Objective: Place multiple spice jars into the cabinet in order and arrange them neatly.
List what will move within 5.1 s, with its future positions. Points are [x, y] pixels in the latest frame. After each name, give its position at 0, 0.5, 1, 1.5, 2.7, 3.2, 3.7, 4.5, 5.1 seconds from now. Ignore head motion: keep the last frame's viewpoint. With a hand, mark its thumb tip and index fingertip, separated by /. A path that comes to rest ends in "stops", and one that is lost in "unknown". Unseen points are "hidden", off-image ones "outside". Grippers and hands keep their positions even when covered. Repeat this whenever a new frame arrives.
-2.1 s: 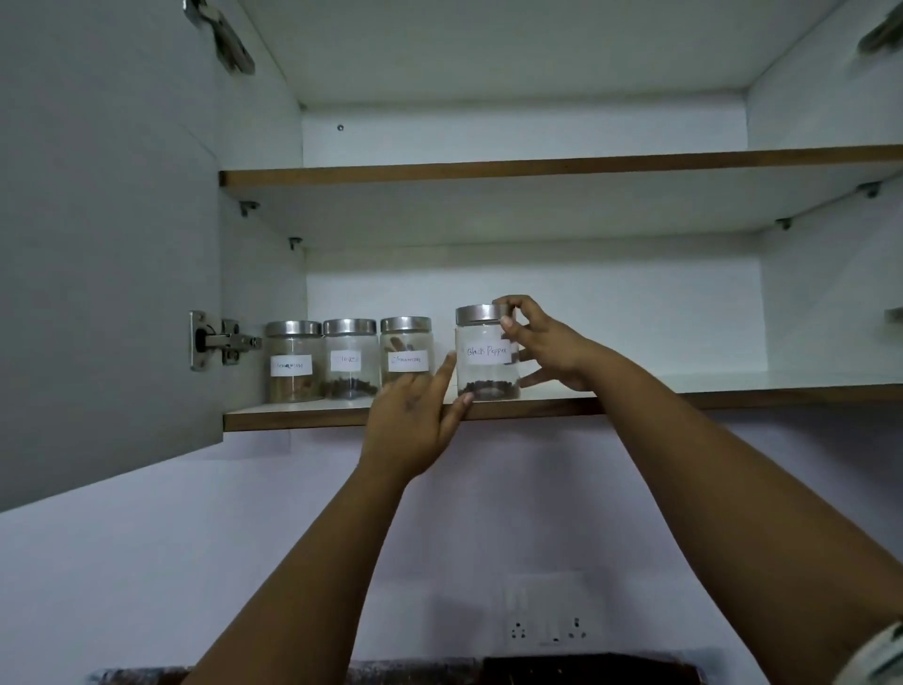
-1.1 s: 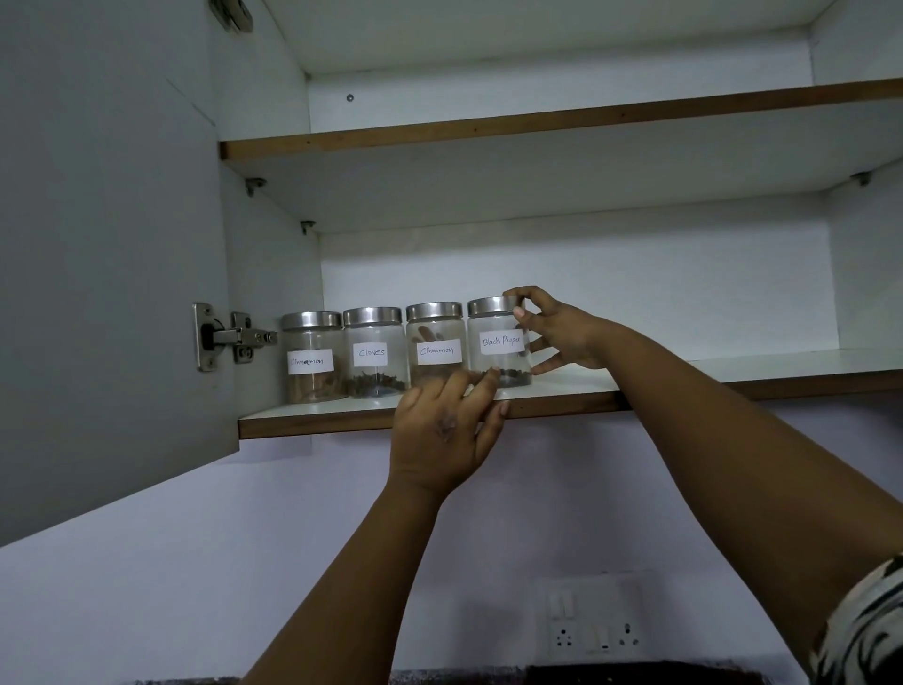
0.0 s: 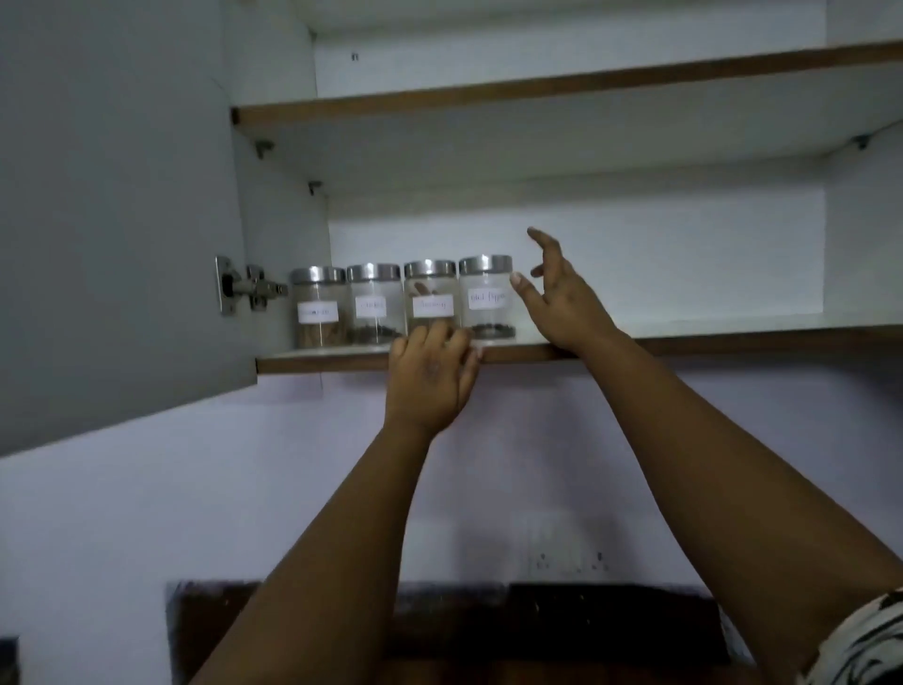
steel-lidded green fennel jar: hidden outside outside outside outside outside outside [541, 614] [616, 335]
left hand: [472, 345]/[462, 342] outside/[469, 661] outside outside outside outside outside/[498, 669] outside/[512, 579] [640, 408]/[566, 306]
right hand: [515, 275]/[532, 231] [602, 613]/[626, 568] outside outside [537, 679]/[535, 684] [526, 672]/[526, 663] [538, 645]/[521, 646] [554, 535]/[543, 534] [630, 257]/[616, 246]

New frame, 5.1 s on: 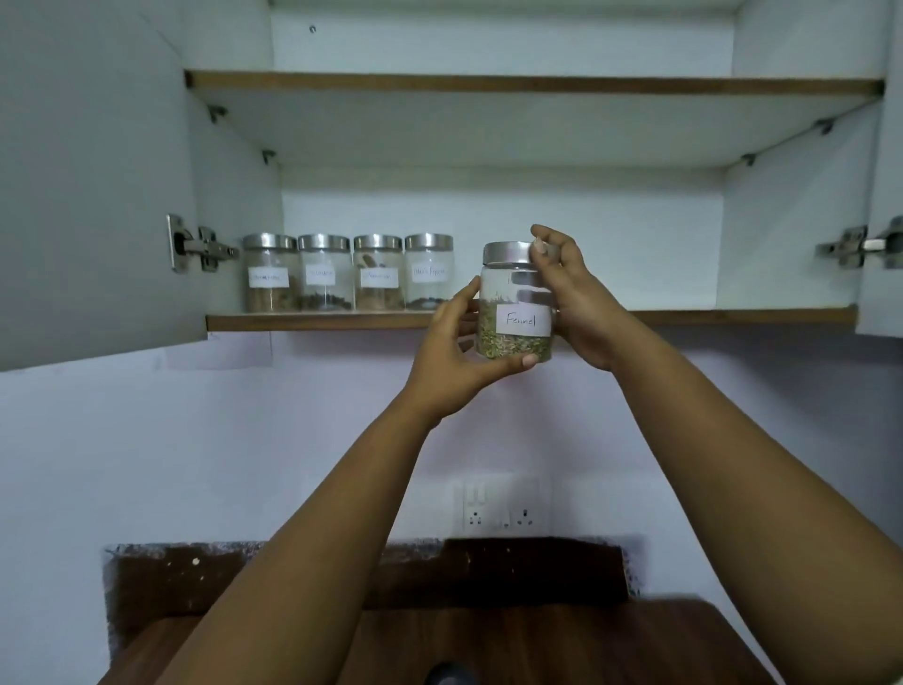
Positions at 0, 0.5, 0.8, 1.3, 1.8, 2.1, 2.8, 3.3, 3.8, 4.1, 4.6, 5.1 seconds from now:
steel-lidded green fennel jar: [515, 301] [517, 242] [509, 271] [492, 274] [488, 274] [485, 274] stops
left hand: [534, 361]/[485, 280] [540, 284]/[488, 216] [511, 307]/[458, 281] [447, 306]/[431, 315] [447, 306]/[429, 316] [447, 306]/[430, 314] [447, 306]/[430, 316] [447, 306]/[429, 316] [447, 306]/[430, 315] [443, 316]/[426, 325] [452, 674]/[418, 646] outside
right hand: [532, 240]/[527, 231] [531, 187]/[531, 187] [512, 229]/[516, 233] [498, 234]/[502, 226] [490, 246]/[508, 234] [493, 253]/[503, 228] [496, 259]/[502, 222] [495, 263]/[491, 232] [511, 267]/[519, 221] [527, 293]/[535, 259] [550, 607]/[554, 564] outside

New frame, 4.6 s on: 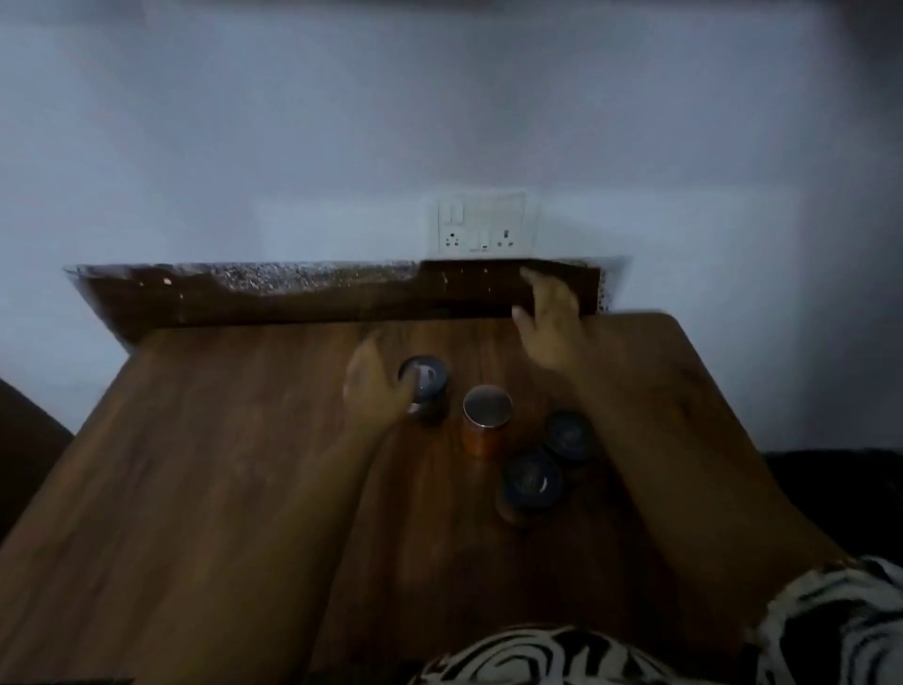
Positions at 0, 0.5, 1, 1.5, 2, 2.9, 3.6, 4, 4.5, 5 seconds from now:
steel-lidded red chilli powder jar: [485, 419] [468, 411] [426, 379] [385, 337] [365, 322] [365, 315] [371, 251] outside outside outside
left hand: [416, 361]/[384, 341] [428, 453]/[406, 414] [415, 412]/[406, 372] [376, 337]/[407, 362] [343, 314]/[396, 339] [380, 372]/[364, 292] [391, 314]/[368, 235] outside outside outside
right hand: [517, 308]/[528, 271] [460, 436]/[481, 378] [424, 373]/[462, 345] [403, 291]/[435, 300] [395, 282]/[412, 283] [408, 262]/[409, 257] [396, 201]/[411, 219] outside outside outside

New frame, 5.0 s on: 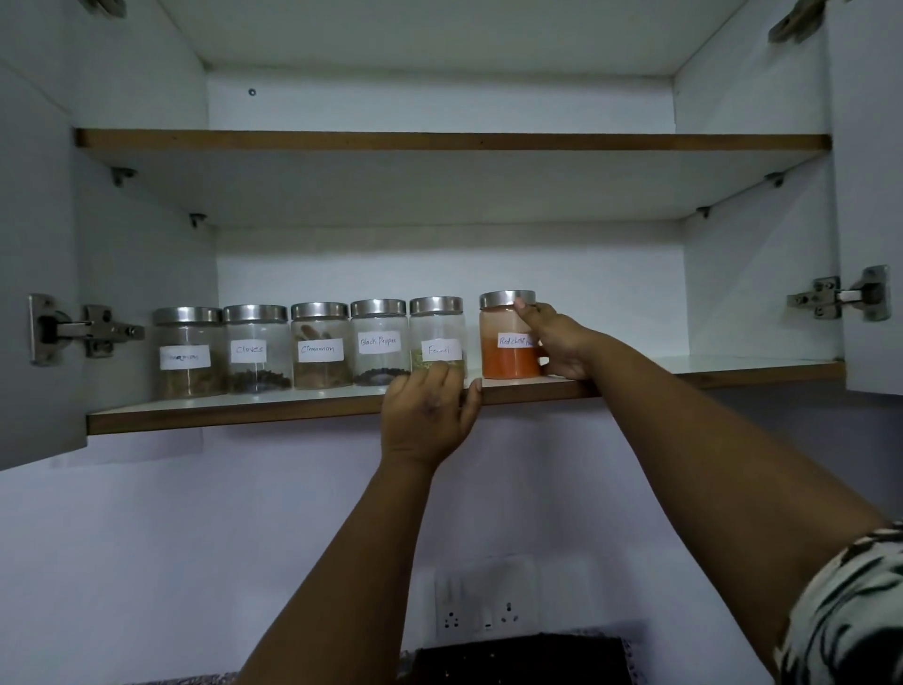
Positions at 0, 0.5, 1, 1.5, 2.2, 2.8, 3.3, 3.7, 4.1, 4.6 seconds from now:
left hand: [468, 375]/[449, 385] [468, 379]/[449, 385] [470, 377]/[450, 386] [470, 380]/[449, 391] [469, 378]/[451, 390] [474, 391]/[451, 397] outside/[392, 628] outside outside outside
right hand: [513, 299]/[519, 308] [502, 301]/[515, 310] [498, 303]/[498, 322] [499, 316]/[501, 322] [499, 317]/[506, 317] [526, 370]/[564, 332] [531, 613]/[557, 540] outside outside outside

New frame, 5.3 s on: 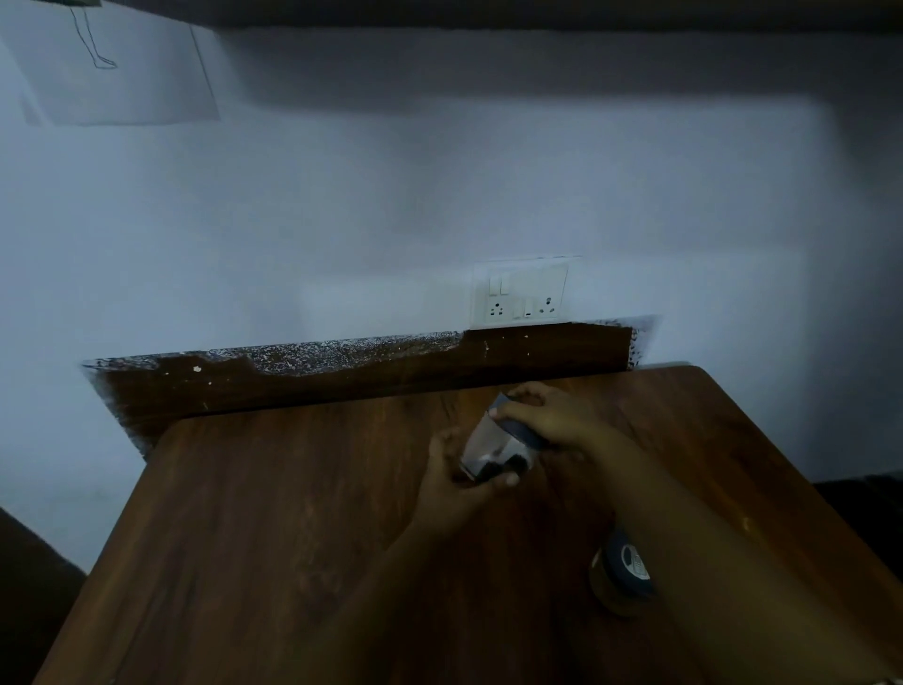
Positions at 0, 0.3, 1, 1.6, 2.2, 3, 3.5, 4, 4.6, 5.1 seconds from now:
grey-lidded black pepper jar: [502, 441] [499, 417] [520, 405] [535, 373] [697, 218] outside outside outside outside outside
left hand: [511, 472]/[474, 432] [472, 432]/[500, 441] [527, 448]/[512, 417] [548, 411]/[527, 390] [730, 244]/[671, 231] outside outside stops
right hand: [489, 407]/[500, 396] [508, 390]/[487, 397] [524, 359]/[506, 366] [552, 329]/[523, 342] [751, 133]/[699, 163] outside outside outside outside outside

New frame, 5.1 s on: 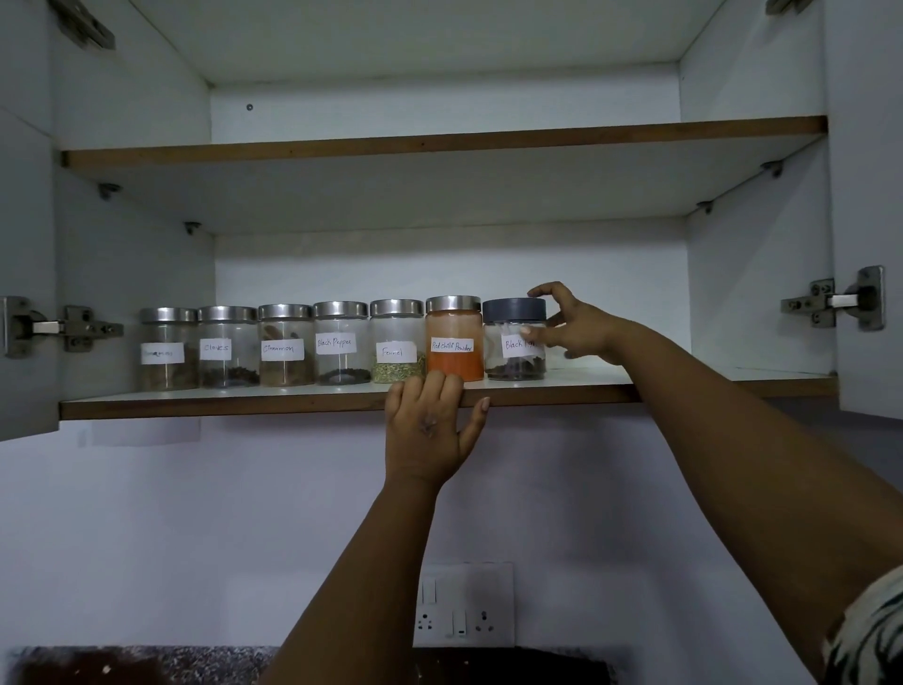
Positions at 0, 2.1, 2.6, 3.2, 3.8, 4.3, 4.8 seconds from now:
grey-lidded coriander powder jar: hidden outside outside outside outside [429, 460] [613, 332]
left hand: [476, 394]/[449, 400] outside outside outside outside [481, 510]/[455, 435] [578, 367]/[540, 331]
right hand: [520, 329]/[530, 298] outside outside outside outside [485, 495]/[553, 372] [610, 358]/[646, 279]

